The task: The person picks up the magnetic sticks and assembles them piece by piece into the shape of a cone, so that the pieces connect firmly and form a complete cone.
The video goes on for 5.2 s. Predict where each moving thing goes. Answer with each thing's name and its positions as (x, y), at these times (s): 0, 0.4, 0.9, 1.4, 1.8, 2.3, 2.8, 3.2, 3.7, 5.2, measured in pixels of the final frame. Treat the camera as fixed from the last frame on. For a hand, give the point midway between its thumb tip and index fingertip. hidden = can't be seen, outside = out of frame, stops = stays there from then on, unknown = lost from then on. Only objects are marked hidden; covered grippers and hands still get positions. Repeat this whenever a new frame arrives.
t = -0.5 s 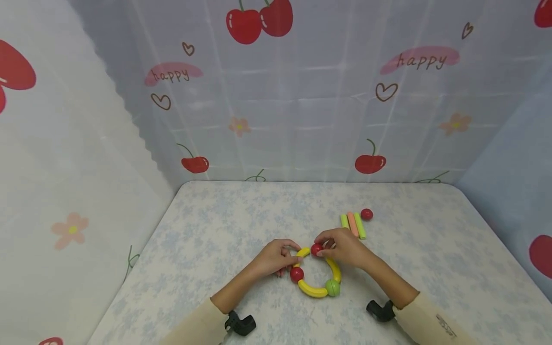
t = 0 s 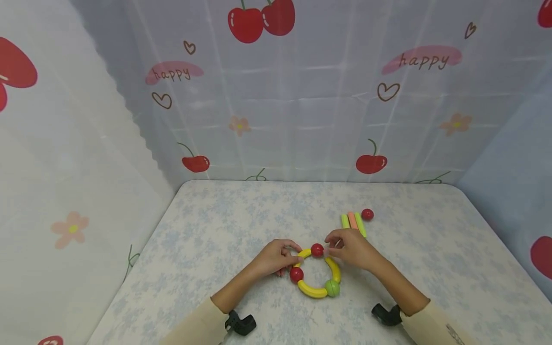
right hand: (328, 249) (338, 264) (336, 267) (336, 264) (334, 262) (334, 264) (339, 254) (355, 235) (369, 232) (368, 238)

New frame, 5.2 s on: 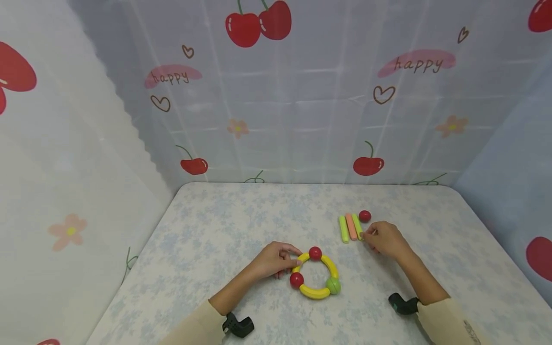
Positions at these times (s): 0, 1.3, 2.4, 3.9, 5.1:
light green magnetic stick: (358, 226) (358, 226) (350, 219) (322, 238) (317, 241)
right hand: (365, 239) (365, 236) (353, 230) (323, 248) (320, 252)

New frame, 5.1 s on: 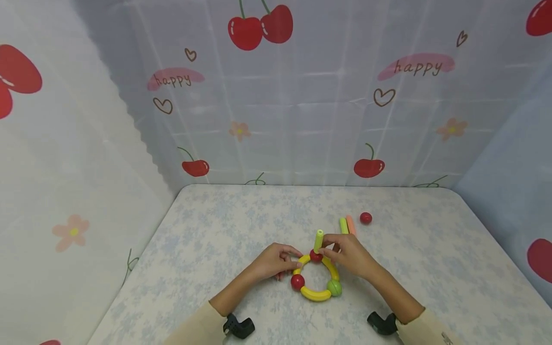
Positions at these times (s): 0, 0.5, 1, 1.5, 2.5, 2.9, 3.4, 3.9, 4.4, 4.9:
red magnetic ball: (317, 256) (317, 256) (316, 256) (317, 256) (323, 256) (329, 261) (333, 270) (333, 277) (331, 281) (330, 281)
light green magnetic stick: (318, 241) (317, 240) (317, 240) (318, 240) (326, 242) (333, 247) (338, 258) (339, 265) (337, 269) (335, 271)
left hand: (306, 262) (306, 261) (303, 264) (304, 270) (298, 264) (299, 260) (305, 252) (314, 247) (314, 247) (306, 253)
right hand: (321, 254) (319, 253) (318, 254) (321, 254) (330, 256) (334, 262) (337, 272) (338, 279) (337, 284) (337, 285)

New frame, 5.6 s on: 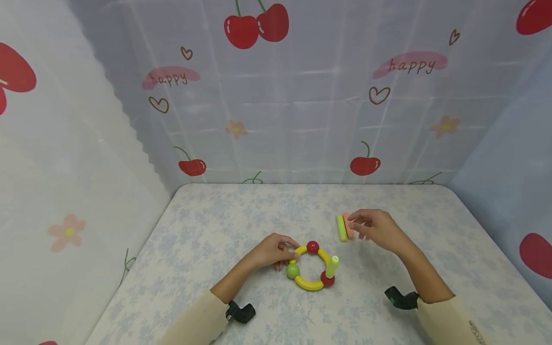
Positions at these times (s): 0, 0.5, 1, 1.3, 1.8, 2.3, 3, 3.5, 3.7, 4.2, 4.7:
salmon pink magnetic stick: (348, 226) (348, 226) (348, 226) (348, 225) (348, 226) (349, 225) (351, 229) (355, 225) (352, 220) (335, 223) (324, 226)
right hand: (351, 225) (353, 219) (354, 225) (352, 226) (356, 232) (358, 239) (358, 241) (360, 233) (356, 228) (338, 229) (325, 233)

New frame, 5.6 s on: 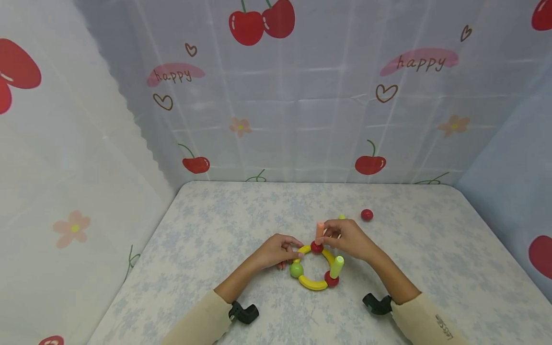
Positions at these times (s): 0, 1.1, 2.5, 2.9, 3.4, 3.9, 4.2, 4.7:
red magnetic ball: (332, 279) (331, 279) (318, 286) (303, 279) (300, 275) stops
light green magnetic stick: (336, 267) (336, 267) (319, 275) (302, 268) (299, 264) stops
salmon pink magnetic stick: (319, 234) (317, 234) (336, 243) (338, 252) (339, 259) (339, 265) stops
light green magnetic stick: (342, 218) (342, 218) (342, 218) (342, 218) (342, 218) (342, 218) (342, 218) (347, 230)
right hand: (321, 241) (325, 244) (343, 256) (347, 264) (345, 269) (348, 268) (346, 241) (347, 223)

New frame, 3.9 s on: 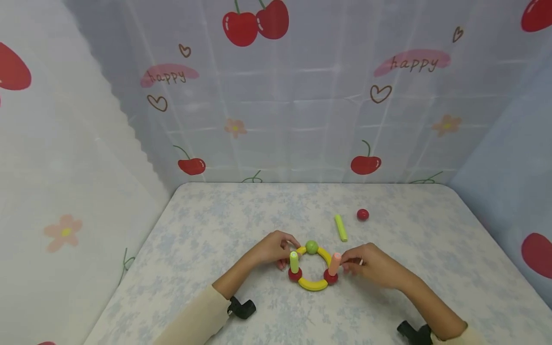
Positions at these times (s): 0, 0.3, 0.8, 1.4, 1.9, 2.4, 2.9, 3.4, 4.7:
light green magnetic stick: (341, 228) (341, 228) (341, 228) (340, 227) (338, 228) (327, 231) (323, 228) (318, 229) (313, 235)
right hand: (344, 268) (342, 241) (342, 223) (345, 232) (343, 237) (332, 238) (327, 236) (321, 237) (319, 241)

